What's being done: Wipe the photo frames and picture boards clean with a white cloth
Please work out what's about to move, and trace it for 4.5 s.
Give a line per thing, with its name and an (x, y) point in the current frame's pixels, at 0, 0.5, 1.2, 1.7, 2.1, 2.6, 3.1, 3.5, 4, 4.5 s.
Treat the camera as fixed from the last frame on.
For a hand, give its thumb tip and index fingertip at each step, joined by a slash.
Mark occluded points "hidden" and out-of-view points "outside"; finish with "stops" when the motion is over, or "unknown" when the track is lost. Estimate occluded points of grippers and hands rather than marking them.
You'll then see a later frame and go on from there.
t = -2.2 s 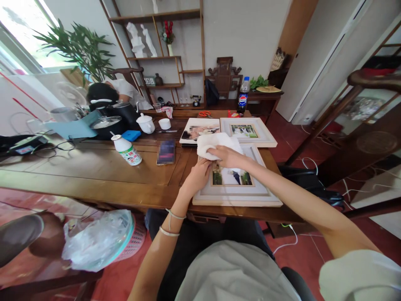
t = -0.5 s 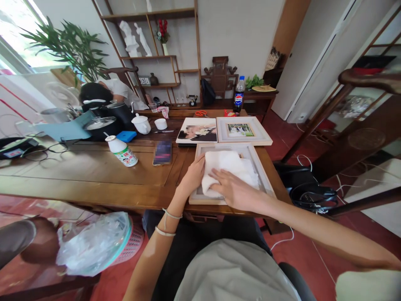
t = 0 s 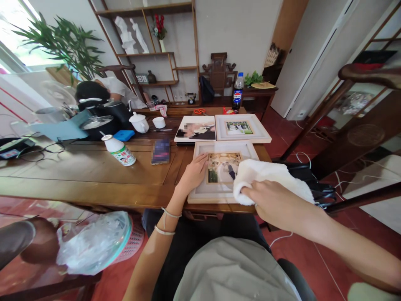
white cloth: (271, 181) (229, 185) (254, 142) (250, 185) (243, 143) (243, 182) (241, 144) (238, 173) (239, 163) (236, 182)
right hand: (263, 201)/(248, 203) (210, 206)/(205, 201) (250, 157)/(239, 152) (252, 211)/(228, 204) (243, 158)/(230, 153) (246, 203)/(224, 200) (239, 160)/(226, 152) (236, 187)/(219, 186) (233, 177)/(219, 170) (232, 196)/(215, 196)

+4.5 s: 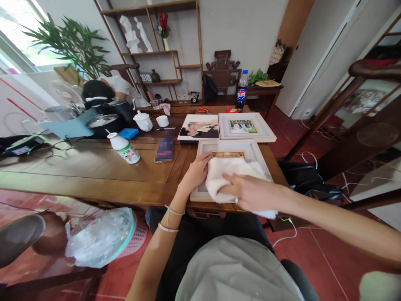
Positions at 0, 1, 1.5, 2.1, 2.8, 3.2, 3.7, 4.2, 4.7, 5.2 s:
white cloth: (239, 181) (237, 152) (241, 179) (222, 132) (259, 144) (265, 193) (252, 150) (248, 178) (235, 158) (231, 160)
right hand: (235, 195)/(218, 195) (236, 165)/(221, 162) (237, 196)/(226, 195) (222, 144)/(211, 139) (256, 152)/(243, 149) (254, 202)/(240, 198) (246, 157)/(234, 153) (243, 187)/(226, 184) (227, 175)/(216, 174) (221, 173)/(211, 172)

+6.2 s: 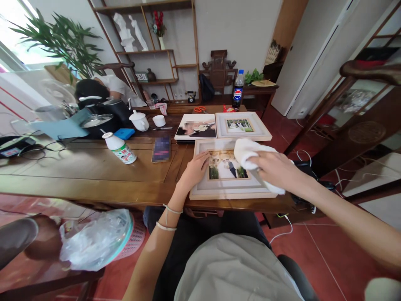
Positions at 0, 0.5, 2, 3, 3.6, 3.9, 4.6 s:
white cloth: (258, 160) (245, 141) (248, 173) (240, 162) (240, 179) (230, 179) (246, 180)
right hand: (264, 165)/(249, 163) (242, 155)/(231, 152) (256, 187)/(231, 186) (242, 178)/(222, 174) (242, 196)/(220, 196) (224, 201)/(210, 196) (236, 199)/(226, 198)

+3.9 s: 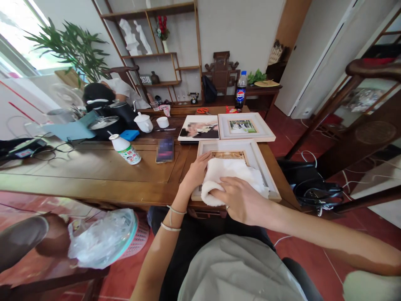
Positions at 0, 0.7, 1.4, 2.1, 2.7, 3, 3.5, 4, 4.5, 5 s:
white cloth: (233, 180) (249, 181) (265, 171) (241, 174) (237, 160) (237, 169) (219, 142) (253, 140) (253, 179) (243, 144)
right hand: (228, 202)/(213, 197) (239, 200)/(229, 199) (264, 181)/(248, 176) (246, 189)/(227, 190) (235, 179)/(218, 174) (238, 169)/(221, 164) (220, 154)/(208, 152) (253, 150)/(241, 147) (256, 190)/(236, 188) (247, 157)/(229, 153)

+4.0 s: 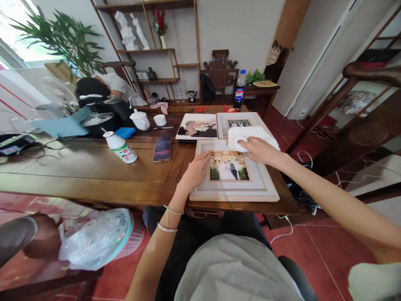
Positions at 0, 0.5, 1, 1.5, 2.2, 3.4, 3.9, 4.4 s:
white cloth: (252, 140) (251, 179) (241, 144) (238, 169) hidden (258, 179) (229, 150) (253, 190)
left hand: (206, 162)/(213, 153) (206, 162)/(213, 154) (208, 162)/(213, 154) (209, 162)/(214, 154) (208, 162)/(214, 154) (208, 163)/(212, 154) (202, 159)/(210, 151) (202, 159)/(192, 151)
right hand: (252, 150)/(240, 147) (254, 191)/(235, 188) (246, 157)/(228, 152) (247, 181)/(222, 176) unknown

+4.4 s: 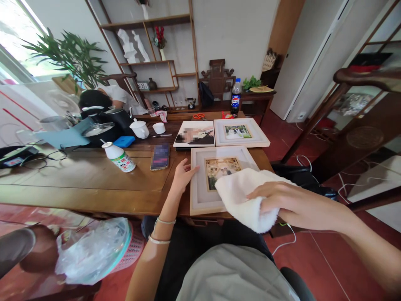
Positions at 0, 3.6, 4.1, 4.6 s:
white cloth: (252, 196) (273, 158) stops
white frame with golden-toned wedding photo: (225, 176) hidden (254, 125) (240, 130)
white frame with green garden wedding photo: (237, 132) hidden hidden (215, 181)

